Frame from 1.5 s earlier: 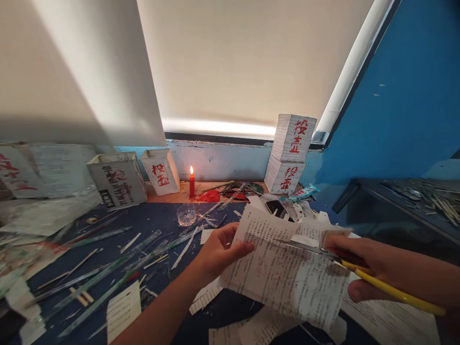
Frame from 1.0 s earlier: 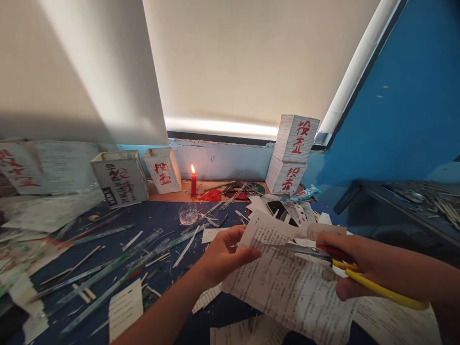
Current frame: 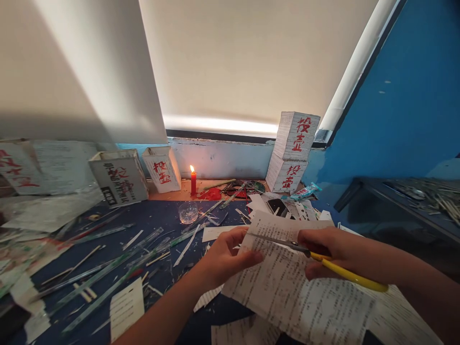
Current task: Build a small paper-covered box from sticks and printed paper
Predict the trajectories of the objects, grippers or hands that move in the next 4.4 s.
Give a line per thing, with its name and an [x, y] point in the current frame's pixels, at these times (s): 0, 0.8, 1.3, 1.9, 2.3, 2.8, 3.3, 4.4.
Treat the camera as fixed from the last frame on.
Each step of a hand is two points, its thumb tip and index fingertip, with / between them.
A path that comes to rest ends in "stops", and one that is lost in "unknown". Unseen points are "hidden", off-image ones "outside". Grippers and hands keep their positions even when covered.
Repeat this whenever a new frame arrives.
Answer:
paper-covered stick box: [293, 280] [285, 275] [274, 270] [278, 259] [270, 267] [270, 260] [272, 261] [270, 265]
red and yellow scissors: [313, 254] [337, 269] [341, 274] [339, 262] [331, 268] [368, 276] [359, 264] [345, 251]
short wooden stick: hidden hidden hidden [260, 222] [258, 221] [267, 233] stops
left hand: [265, 260]/[266, 242] [249, 254]/[257, 239] [229, 236]/[250, 222] [235, 279]/[249, 212] [251, 254]/[243, 205] [253, 275]/[247, 207] [255, 278]/[250, 208] [257, 282]/[250, 208]
right hand: [307, 276]/[314, 265] [314, 280]/[316, 269] [312, 282]/[319, 276] [309, 259]/[316, 254] [310, 274]/[313, 256] [361, 298]/[346, 250] [353, 279]/[353, 260] [333, 274]/[331, 245]

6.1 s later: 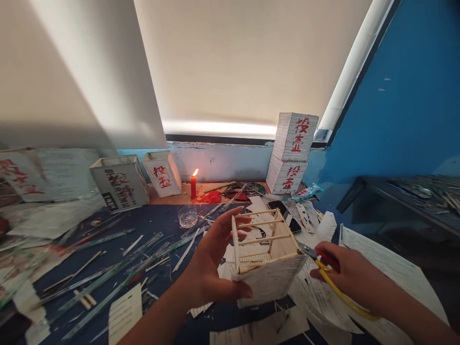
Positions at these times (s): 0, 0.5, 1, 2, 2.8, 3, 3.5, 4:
paper-covered stick box: [266, 257] [261, 252] [259, 243] [253, 239] [254, 239] [251, 236] [253, 236] [251, 241]
red and yellow scissors: [323, 263] [303, 264] stops
short wooden stick: [264, 240] [261, 235] [254, 233] [251, 221] [250, 233] [250, 233] [250, 230] [248, 230]
left hand: [249, 304]/[239, 211] [247, 295]/[236, 210] [242, 293]/[233, 209] [244, 213]/[245, 217] [245, 216]/[247, 221] [238, 225]/[243, 230] [242, 224]/[239, 241] [239, 221]/[241, 238]
right hand: [315, 268]/[318, 264] [295, 226]/[287, 224] [273, 231]/[275, 240] [265, 215]/[261, 226] [270, 223]/[268, 236] [267, 223]/[266, 237] [264, 225]/[270, 242] [264, 227]/[271, 242]

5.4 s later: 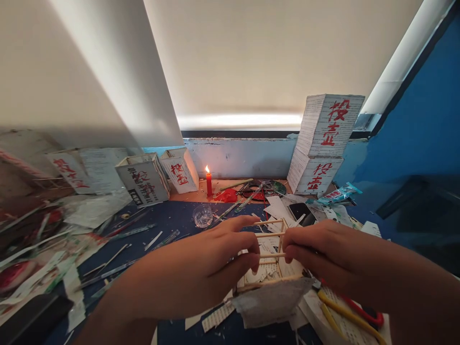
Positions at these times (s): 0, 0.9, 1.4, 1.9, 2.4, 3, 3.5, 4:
paper-covered stick box: [270, 274] [269, 273] [270, 271] [271, 274] [272, 273] [271, 276] [270, 252] [268, 244]
translucent glue stick: hidden hidden hidden hidden [340, 226] [268, 176] [219, 169] [215, 169]
left hand: [260, 257]/[256, 276] [267, 253]/[259, 266] [264, 254]/[266, 254] [259, 264]/[262, 260] [260, 260]/[262, 261] [261, 264]/[259, 267] [257, 260]/[255, 265] [257, 268]/[252, 269]
right hand: [285, 250]/[295, 269] [290, 245]/[288, 257] [323, 192]/[317, 196] [341, 237]/[342, 233] [339, 229]/[340, 233] [278, 182]/[268, 180] [224, 175]/[224, 170] [220, 176]/[221, 171]

